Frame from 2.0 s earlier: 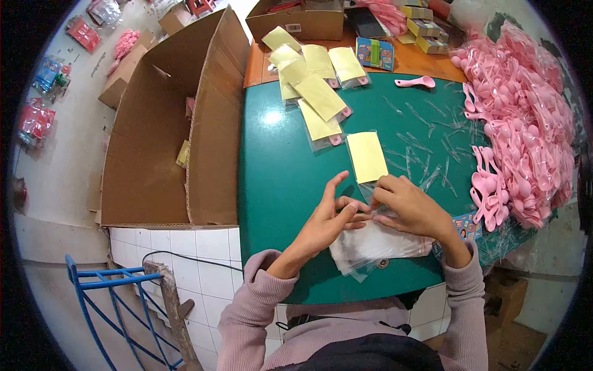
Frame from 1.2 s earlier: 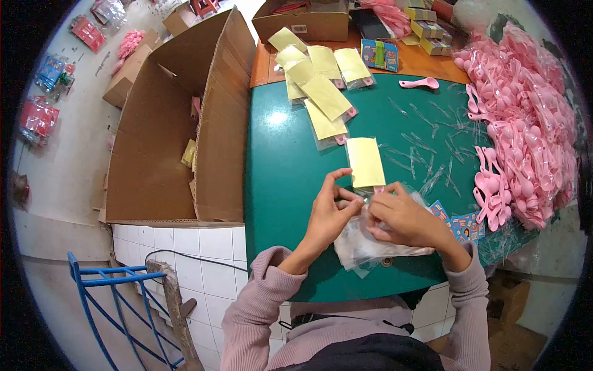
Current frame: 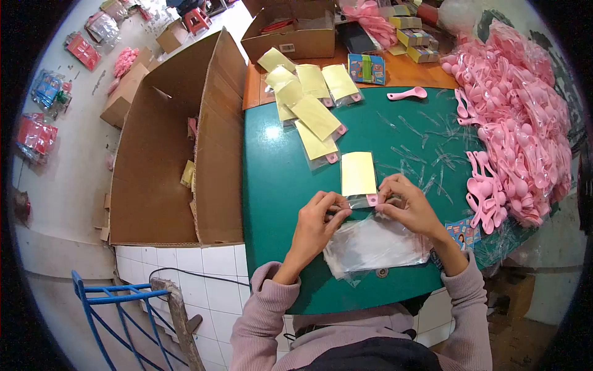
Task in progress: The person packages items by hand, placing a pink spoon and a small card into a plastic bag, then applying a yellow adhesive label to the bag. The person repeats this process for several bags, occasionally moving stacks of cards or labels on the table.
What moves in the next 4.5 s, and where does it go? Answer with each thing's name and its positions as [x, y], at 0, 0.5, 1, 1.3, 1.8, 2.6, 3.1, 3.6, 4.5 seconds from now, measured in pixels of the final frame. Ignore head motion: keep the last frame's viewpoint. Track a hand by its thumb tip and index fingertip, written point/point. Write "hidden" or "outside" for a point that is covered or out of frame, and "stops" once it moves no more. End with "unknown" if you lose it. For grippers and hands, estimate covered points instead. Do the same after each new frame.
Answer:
clear bag with yellow card and pink spoon: [359, 178] [358, 181] [356, 179] [303, 96] [304, 91] stops
pink plastic spoon: [409, 94] [409, 94] [409, 94] [402, 96] [391, 157] [417, 175] [406, 178] [402, 185] [353, 209]
clear plastic bag: hidden hidden hidden hidden hidden [377, 232] [371, 228] [369, 225] [350, 198]
left hand: [347, 212]/[344, 204] [348, 210]/[342, 209] [347, 203]/[346, 179] [330, 136]/[324, 109] [389, 190]/[382, 155] [375, 213]/[368, 203] [373, 202]/[365, 186] [374, 201]/[368, 184] [353, 168]/[369, 173]
right hand: [378, 207]/[381, 201] [378, 196]/[382, 193] [385, 189]/[382, 178] [402, 97]/[398, 91] [392, 153]/[386, 138] [430, 159]/[430, 149] [421, 165]/[422, 155] [415, 173]/[416, 161] [459, 181]/[456, 162]

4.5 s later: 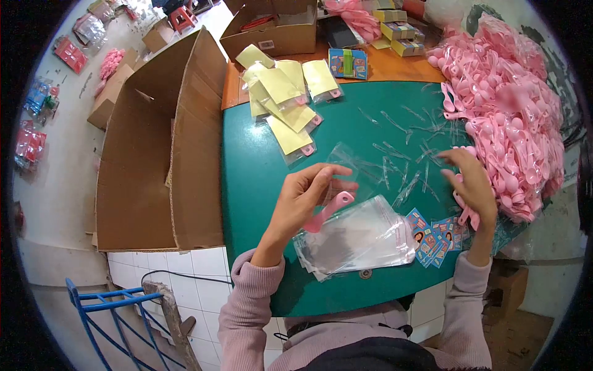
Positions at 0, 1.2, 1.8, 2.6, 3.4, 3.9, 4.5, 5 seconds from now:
pink plastic spoon: [327, 212] [340, 224] [342, 238] [351, 191] [338, 183] [339, 189] [345, 183] [344, 179]
clear plastic bag: [326, 199] [342, 224] [344, 231] [357, 185] [329, 176] [329, 181] [334, 179] [333, 176]
blue picture card with yellow back: hidden [408, 183] [361, 218] [350, 180] [326, 171] [327, 176] [332, 173] [331, 171]
left hand: [329, 168]/[346, 173] [354, 191]/[365, 196] [367, 214]/[370, 182] [329, 204]/[310, 163] [325, 218]/[323, 192] [321, 214]/[331, 200] [324, 224]/[334, 211] [332, 214]/[325, 211]
right hand: [444, 178]/[442, 158] [443, 175]/[443, 157] [375, 218]/[370, 204] [379, 189]/[382, 184] [336, 235]/[337, 223] [419, 206]/[419, 197] [361, 218]/[357, 199] [356, 206]/[358, 205]

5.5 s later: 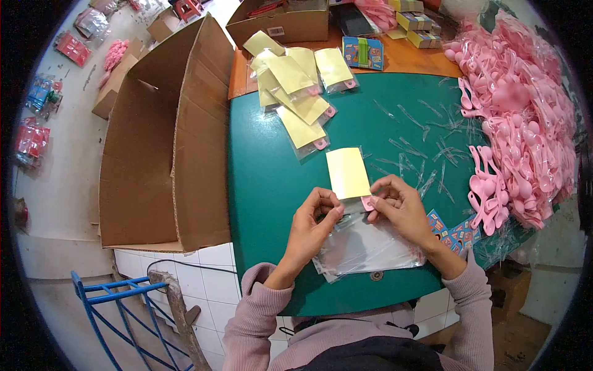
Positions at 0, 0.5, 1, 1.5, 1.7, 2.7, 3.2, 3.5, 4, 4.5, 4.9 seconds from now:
pink plastic spoon: [361, 183] [319, 104] [319, 104] [319, 104] [319, 104] hidden hidden hidden hidden hidden hidden
clear plastic bag: [349, 177] [305, 98] stops
blue picture card with yellow back: [348, 173] [304, 95] stops
pink plastic spoon: hidden hidden [474, 167] [414, 222] [412, 198] [356, 237] [355, 233] [365, 240] [370, 243] [374, 253] [373, 234]
clear plastic bag: hidden hidden [372, 236] [356, 212] [348, 210] [364, 229] [358, 222] [367, 233] [368, 237] [373, 244] [379, 226]
blue picture card with yellow back: hidden hidden hidden hidden hidden hidden [450, 219] [432, 213] [419, 238] [395, 240] [380, 223]
left hand: [340, 209]/[337, 202] [329, 171]/[316, 144] [367, 218]/[366, 203] [359, 208]/[357, 195] [364, 205]/[359, 186] [375, 205]/[387, 211] [367, 198]/[381, 201] [377, 209]/[388, 213] [383, 225]/[387, 223] [391, 240]/[395, 201] [364, 238]/[368, 195]
right hand: [373, 200]/[373, 190] [460, 179]/[459, 165] [472, 172]/[477, 164] [421, 225]/[418, 211] [426, 200]/[425, 190] [413, 258]/[409, 224] [463, 230]/[465, 219] [459, 218]/[460, 200] [442, 228]/[435, 217] [401, 247]/[400, 234] [410, 236]/[415, 229]

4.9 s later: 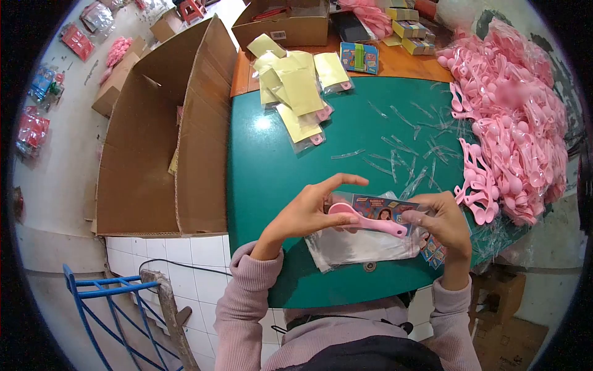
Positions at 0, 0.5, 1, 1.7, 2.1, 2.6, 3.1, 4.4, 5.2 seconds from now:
pink plastic spoon: [366, 222] hidden hidden hidden [370, 188] [370, 193] [372, 198] [363, 184] [313, 130]
clear plastic bag: [372, 214] [363, 181] [360, 179] [361, 175] [361, 177] [361, 186] [362, 187] [352, 168] [302, 122]
blue picture card with yellow back: [372, 211] [363, 176] [358, 173] [361, 169] [361, 171] [360, 180] [362, 182] [351, 162] [299, 120]
left hand: [358, 224]/[361, 185] [347, 209]/[337, 182] [356, 227]/[338, 187] [347, 224]/[334, 188] [346, 220]/[339, 191] [348, 222]/[355, 211] [350, 223]/[359, 217] [342, 199]/[337, 166] [377, 213]/[370, 197]
right hand: [403, 224]/[406, 218] [383, 227]/[378, 209] [375, 225]/[367, 211] [365, 226]/[362, 214] [356, 238]/[359, 226] [433, 194]/[434, 189] [378, 231]/[379, 214] [419, 205]/[416, 189] [456, 195]/[460, 185]

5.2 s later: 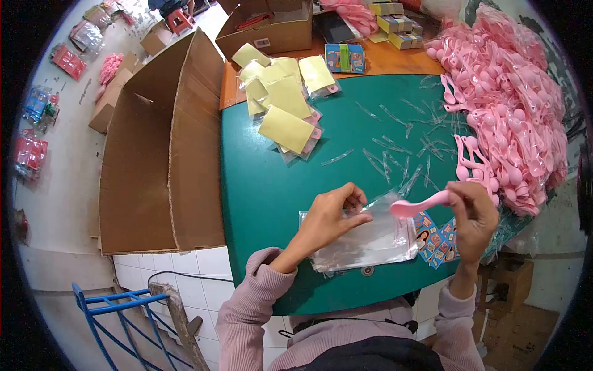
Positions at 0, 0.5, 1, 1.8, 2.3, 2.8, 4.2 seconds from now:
pink plastic spoon: [421, 205] [408, 218] [404, 200] [356, 234] [355, 231] [359, 245] [359, 253]
clear plastic bag: [361, 227] [349, 219] [348, 217] [360, 225] [360, 220] [362, 236] [362, 241]
blue picture card with yellow back: hidden hidden hidden hidden [437, 221] [417, 224] [378, 233]
left hand: [369, 218]/[362, 203] [358, 197]/[358, 181] [367, 213]/[367, 191] [370, 206]/[381, 214] [365, 202]/[377, 207] [377, 224]/[382, 224] [377, 236]/[385, 197]
right hand: [449, 196]/[453, 185] [428, 206]/[430, 196] [441, 189]/[441, 179] [404, 239]/[402, 219] [446, 226]/[450, 215] [442, 221]/[432, 203] [395, 237]/[386, 219]

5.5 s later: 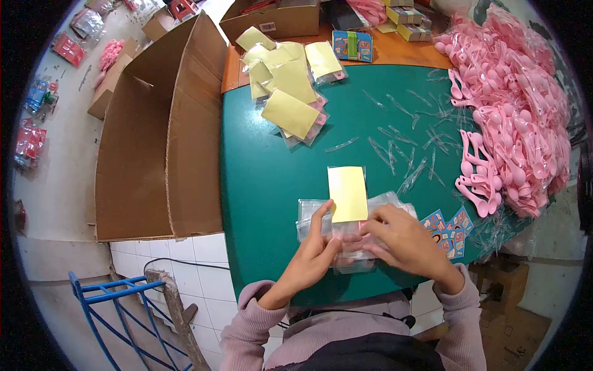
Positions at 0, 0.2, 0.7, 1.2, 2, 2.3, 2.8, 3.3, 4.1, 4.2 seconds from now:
pink plastic spoon: [361, 213] [357, 221] [358, 218] [357, 221] [361, 221] [361, 225] [361, 228] [343, 184] [304, 136] [304, 136]
clear plastic bag: [348, 201] [345, 210] [345, 208] [343, 210] [346, 210] [347, 215] [346, 217] [325, 165] [291, 127] [291, 127]
blue picture card with yellow back: [347, 194] [345, 202] [345, 199] [343, 202] [345, 203] [345, 209] [345, 209] [323, 158] [289, 122] [289, 122]
left hand: [339, 236]/[331, 205] [329, 258]/[323, 224] [325, 264]/[322, 237] [330, 260]/[328, 233] [332, 257]/[343, 249] [335, 263]/[333, 254] [333, 246]/[327, 242] [319, 211]/[315, 173] [372, 212]/[372, 186] [374, 200]/[373, 175]
right hand: [369, 249]/[368, 231] [356, 268]/[356, 251] [347, 276]/[347, 261] [338, 278]/[340, 269] [366, 255]/[369, 240] [369, 254]/[371, 245] [372, 236]/[377, 234] [438, 202]/[435, 190] [455, 201]/[454, 190] [450, 204]/[449, 191]

